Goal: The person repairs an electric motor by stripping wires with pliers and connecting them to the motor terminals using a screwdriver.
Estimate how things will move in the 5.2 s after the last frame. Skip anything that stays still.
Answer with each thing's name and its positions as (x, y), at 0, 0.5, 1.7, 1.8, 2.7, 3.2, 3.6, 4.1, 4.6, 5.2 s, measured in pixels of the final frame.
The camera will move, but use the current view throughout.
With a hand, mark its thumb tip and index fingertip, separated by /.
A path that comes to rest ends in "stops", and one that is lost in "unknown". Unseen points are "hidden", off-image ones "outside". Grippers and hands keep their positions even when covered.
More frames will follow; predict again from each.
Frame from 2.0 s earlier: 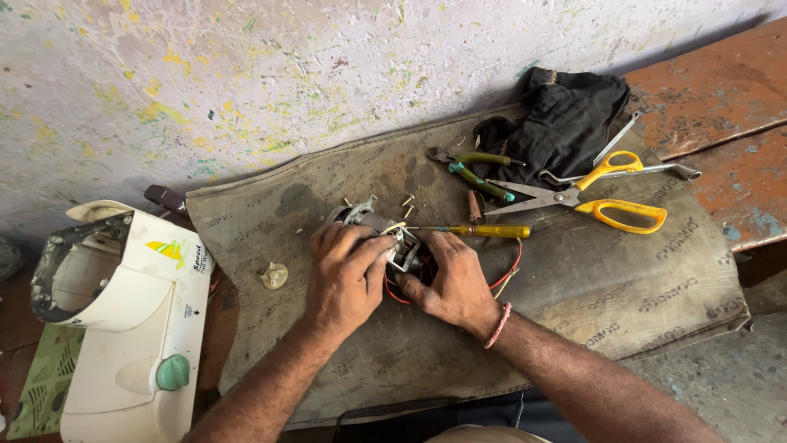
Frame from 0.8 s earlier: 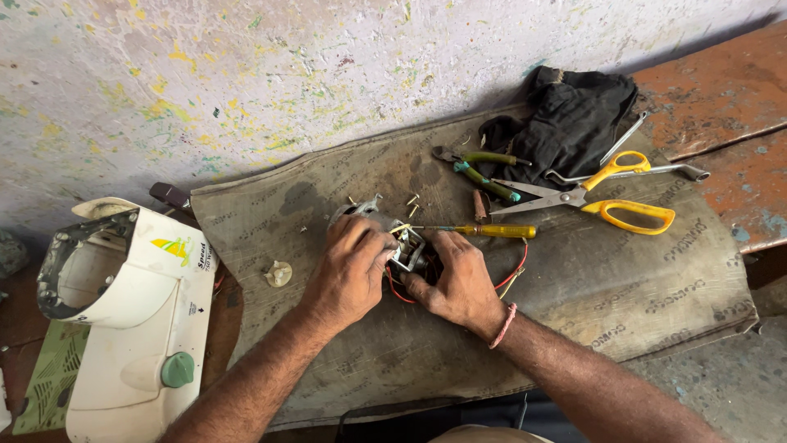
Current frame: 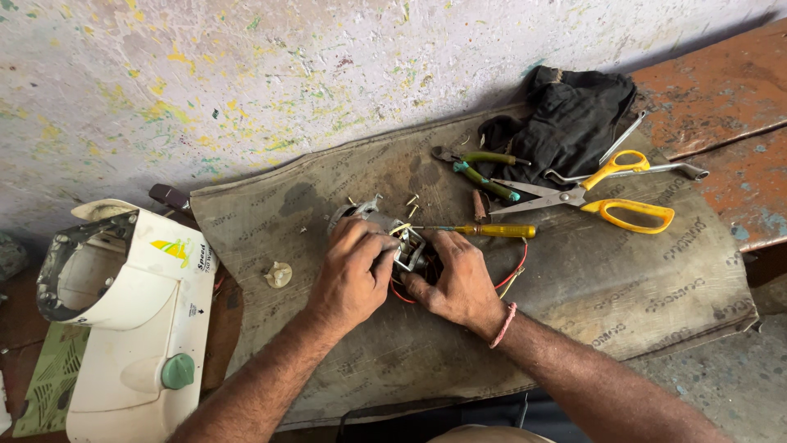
grey electric motor with wires: (395, 240) (394, 240) (362, 246) (361, 247) (359, 243) (353, 242) (346, 241) stops
yellow-handled screwdriver: (475, 230) (475, 230) (475, 230) (475, 230) (475, 230) (475, 230) (475, 230) (490, 217) (498, 206) (517, 210)
left hand: (392, 253)/(391, 245) (390, 253)/(387, 243) (374, 284)/(362, 261) (374, 284)/(361, 261) (372, 280)/(362, 250) (371, 279)/(359, 252) (371, 279)/(358, 248) (368, 279)/(364, 261) (370, 273)/(366, 257) (361, 268)/(358, 247)
right hand: (411, 280)/(421, 233) (410, 283)/(419, 235) (398, 295)/(397, 246) (397, 293)/(397, 247) (396, 297)/(397, 248) (388, 296)/(394, 247) (415, 277)/(415, 234) (501, 228)/(496, 207) (501, 213)/(507, 187) (474, 223)/(474, 204)

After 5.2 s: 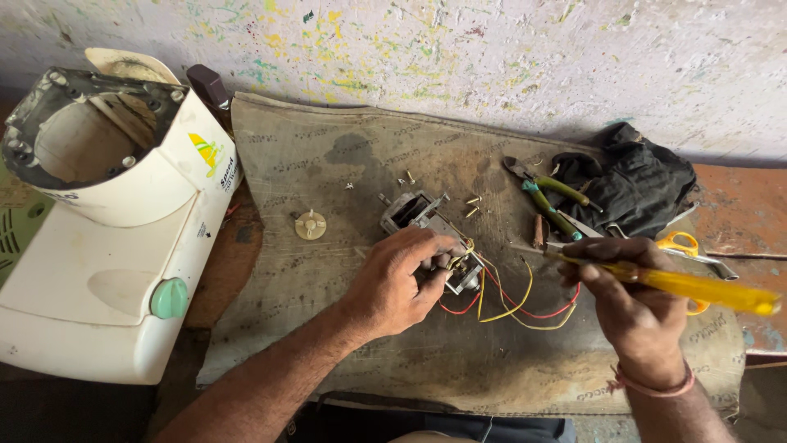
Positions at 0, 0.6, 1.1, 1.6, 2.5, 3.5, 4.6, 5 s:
grey electric motor with wires: (437, 229) (440, 232) (447, 247) (461, 158) (459, 150) (459, 148) stops
yellow-handled screwdriver: (621, 272) (491, 298) (477, 301) (465, 204) (467, 217) (471, 217) (485, 219) (478, 220)
left hand: (444, 270)/(456, 248) (445, 277)/(460, 250) (422, 231)/(420, 202) (459, 121)/(466, 95) (448, 175)/(447, 162) (449, 184)/(444, 175) (450, 189)/(449, 177) (458, 185)/(442, 191)
right hand: (591, 271)/(594, 253) (475, 321)/(495, 260) (455, 305)/(482, 255) (464, 206)/(492, 196) (460, 217)/(487, 189) (462, 218)/(487, 184) (468, 208)/(472, 182) (475, 212)/(472, 188)

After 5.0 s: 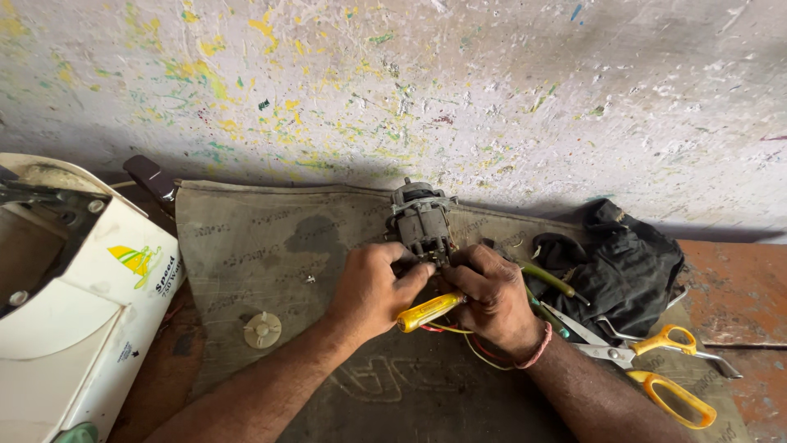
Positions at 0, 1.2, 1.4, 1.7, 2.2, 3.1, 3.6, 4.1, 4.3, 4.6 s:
grey electric motor with wires: (424, 224) (423, 227) (422, 227) (421, 228) (425, 226) (428, 234) (415, 251) (420, 265) (420, 263) (426, 274)
yellow-handled screwdriver: (453, 300) (462, 301) (462, 301) (467, 303) (464, 294) (475, 294) (486, 312) (483, 299) (486, 300) (489, 294)
left hand: (428, 271)/(411, 274) (424, 269)/(423, 275) (422, 270)/(421, 276) (424, 271)/(418, 276) (428, 271)/(420, 276) (401, 209)/(393, 185) (404, 233)/(376, 208) (410, 253)/(368, 229) (408, 260)/(375, 221) (439, 287)/(445, 258)
right hand: (448, 299)/(443, 274) (437, 293)/(443, 280) (441, 294)/(443, 280) (440, 297)/(446, 280) (440, 287)/(438, 257) (448, 287)/(453, 244) (457, 308)/(464, 271) (477, 293)/(464, 262) (475, 300)/(468, 265) (473, 290)/(470, 278)

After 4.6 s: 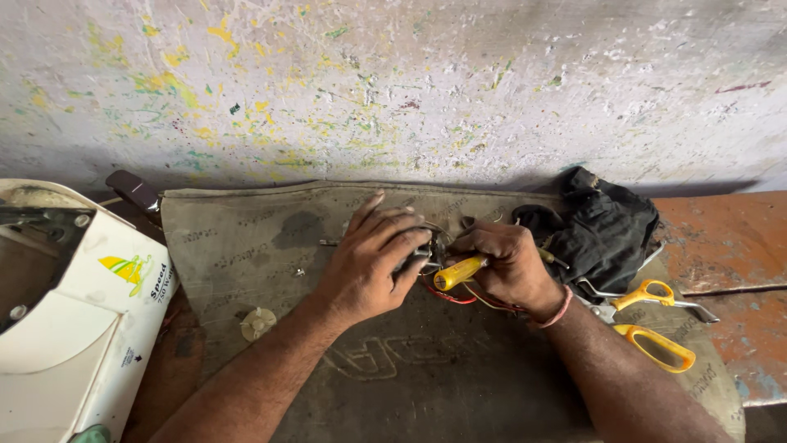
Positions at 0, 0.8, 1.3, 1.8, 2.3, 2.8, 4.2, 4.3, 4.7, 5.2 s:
grey electric motor with wires: (412, 252) (411, 255) (414, 257) (410, 248) (409, 246) (412, 246) (401, 231) stops
yellow-handled screwdriver: (473, 265) (475, 268) (466, 270) (477, 261) (458, 282) (469, 274) (454, 219) (469, 208) (523, 236) (549, 246)
left hand: (425, 262)/(427, 234) (431, 261)/(430, 252) (430, 271)/(421, 259) (438, 246)/(426, 233) (430, 245)/(424, 243) (420, 245)/(421, 227) (415, 258)/(392, 204) stops
right hand: (459, 263)/(454, 252) (448, 270)/(448, 257) (454, 269)/(445, 256) (443, 251)/(459, 238) (445, 259)/(443, 246) (448, 272)/(447, 257) (436, 238)/(441, 237) (444, 230)/(442, 223) (516, 244)/(529, 224) (437, 239)/(436, 223)

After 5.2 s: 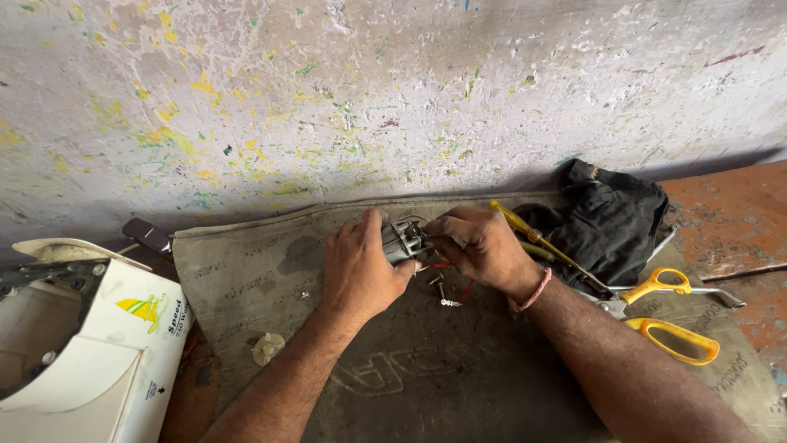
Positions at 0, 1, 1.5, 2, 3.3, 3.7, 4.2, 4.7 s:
grey electric motor with wires: (396, 242) (413, 250) stops
left hand: (414, 267)/(383, 218) (423, 271)/(404, 228) stops
right hand: (431, 247)/(427, 231) (444, 250)/(441, 238) stops

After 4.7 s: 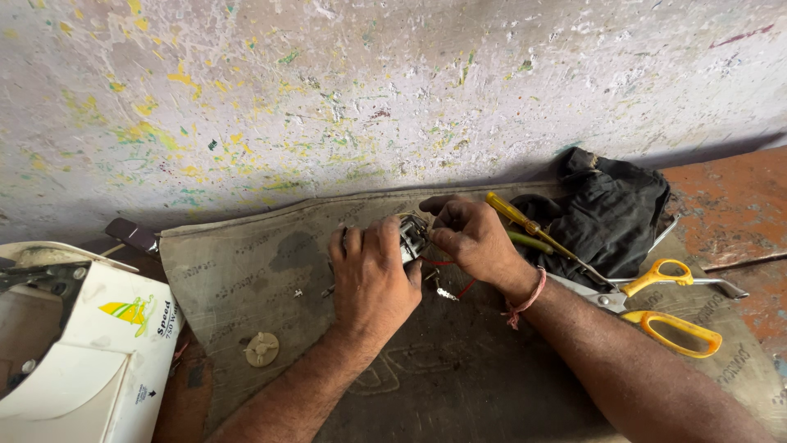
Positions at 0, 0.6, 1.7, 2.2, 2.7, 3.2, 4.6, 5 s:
grey electric motor with wires: (406, 245) (395, 241) (386, 235) (397, 242) (401, 254) (389, 262) (396, 261) (398, 259)
left hand: (419, 264)/(393, 218) (415, 258)/(381, 210) (404, 250)/(385, 203) (404, 235)/(404, 206) (411, 216)/(408, 211) (413, 214)/(402, 215) (388, 229)/(396, 221) (388, 235)/(399, 225)
right hand: (437, 236)/(441, 237) (432, 234)/(436, 231) (430, 218)/(427, 217) (425, 224)/(425, 223) (427, 223)/(427, 220) (423, 224)/(425, 218) (438, 256)/(440, 248) (433, 264)/(436, 253)

